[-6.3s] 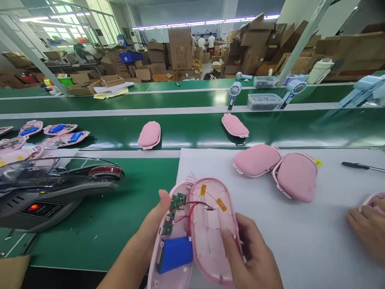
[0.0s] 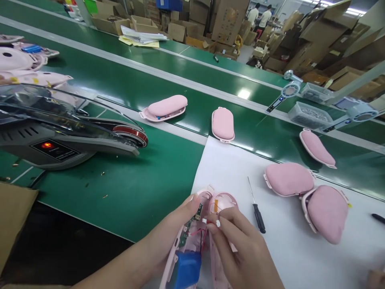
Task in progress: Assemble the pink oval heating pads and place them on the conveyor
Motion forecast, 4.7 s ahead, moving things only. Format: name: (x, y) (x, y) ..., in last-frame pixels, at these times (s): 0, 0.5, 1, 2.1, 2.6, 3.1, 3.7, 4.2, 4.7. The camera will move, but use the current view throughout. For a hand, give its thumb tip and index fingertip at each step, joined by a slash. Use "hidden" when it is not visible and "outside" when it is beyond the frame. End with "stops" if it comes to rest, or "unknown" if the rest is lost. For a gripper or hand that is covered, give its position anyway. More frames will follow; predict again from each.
pink oval heating pad: (202, 242) (204, 246) (205, 242) (205, 241) (206, 245) (210, 252) (215, 255) (203, 263) (198, 271)
left hand: (204, 195)/(219, 206) (207, 201)/(221, 198) (201, 197)/(216, 194) (198, 196)/(213, 200) (199, 202)/(209, 197) unknown
right hand: (216, 225)/(212, 240) (211, 228)/(218, 247) (214, 218)/(212, 230) (215, 218)/(216, 232) (212, 229)/(210, 244) (214, 229)/(212, 244) (242, 261)/(237, 240) unknown

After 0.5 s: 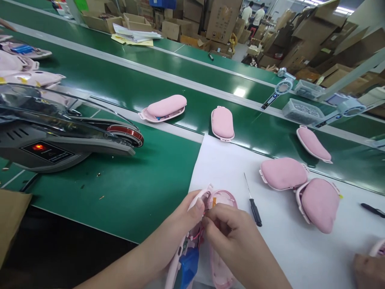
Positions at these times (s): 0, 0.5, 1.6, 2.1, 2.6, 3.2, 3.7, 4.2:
pink oval heating pad: (202, 241) (203, 238) (203, 236) (204, 240) (208, 247) (213, 249) (201, 258) (197, 266)
left hand: (203, 196)/(217, 194) (198, 193)/(213, 190) (195, 193)/(210, 196) (196, 199)/(207, 194) unknown
right hand: (208, 223)/(216, 241) (211, 214)/(210, 226) (212, 214)/(213, 227) (210, 225)/(208, 239) (211, 225)/(209, 239) (239, 254)/(235, 234) unknown

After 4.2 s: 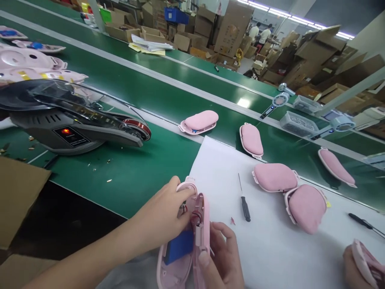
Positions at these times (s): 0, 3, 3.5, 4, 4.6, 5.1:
pink oval heating pad: (188, 239) hidden hidden (214, 192) (217, 205) (203, 169)

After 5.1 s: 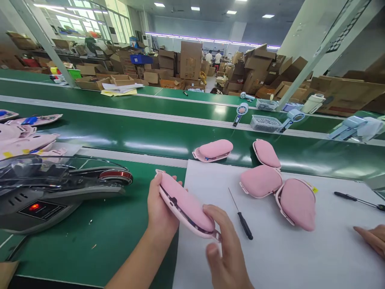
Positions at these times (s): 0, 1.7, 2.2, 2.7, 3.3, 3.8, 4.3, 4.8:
pink oval heating pad: (186, 206) hidden (231, 261) (213, 230) (208, 206) (204, 218) (185, 249) (209, 252)
right hand: (211, 240)/(205, 209) (234, 270)/(220, 235) (265, 209)/(247, 242) (236, 222)/(222, 232) (225, 192)/(215, 208) (221, 209)/(211, 214) (199, 255)/(188, 238) (223, 240)/(214, 235)

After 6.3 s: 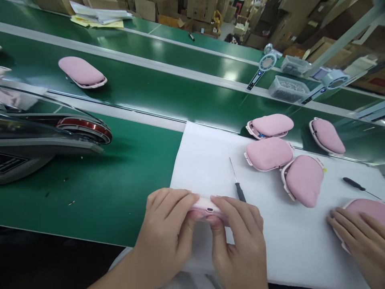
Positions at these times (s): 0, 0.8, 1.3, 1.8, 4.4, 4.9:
pink oval heating pad: (205, 209) (209, 216) (210, 211) (210, 212) hidden (208, 210)
small black-handled screwdriver: (238, 185) (240, 185) (248, 193) (268, 215) (230, 200) (231, 193)
left hand: (190, 207)/(201, 201) (198, 221)/(199, 207) (201, 213)/(199, 199) (205, 213)/(200, 200) unknown
right hand: (220, 214)/(212, 201) (241, 191)/(247, 201) unknown

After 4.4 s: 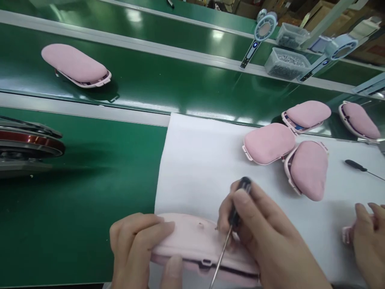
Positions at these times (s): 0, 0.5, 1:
small black-handled screwdriver: (232, 225) (232, 216) (233, 208)

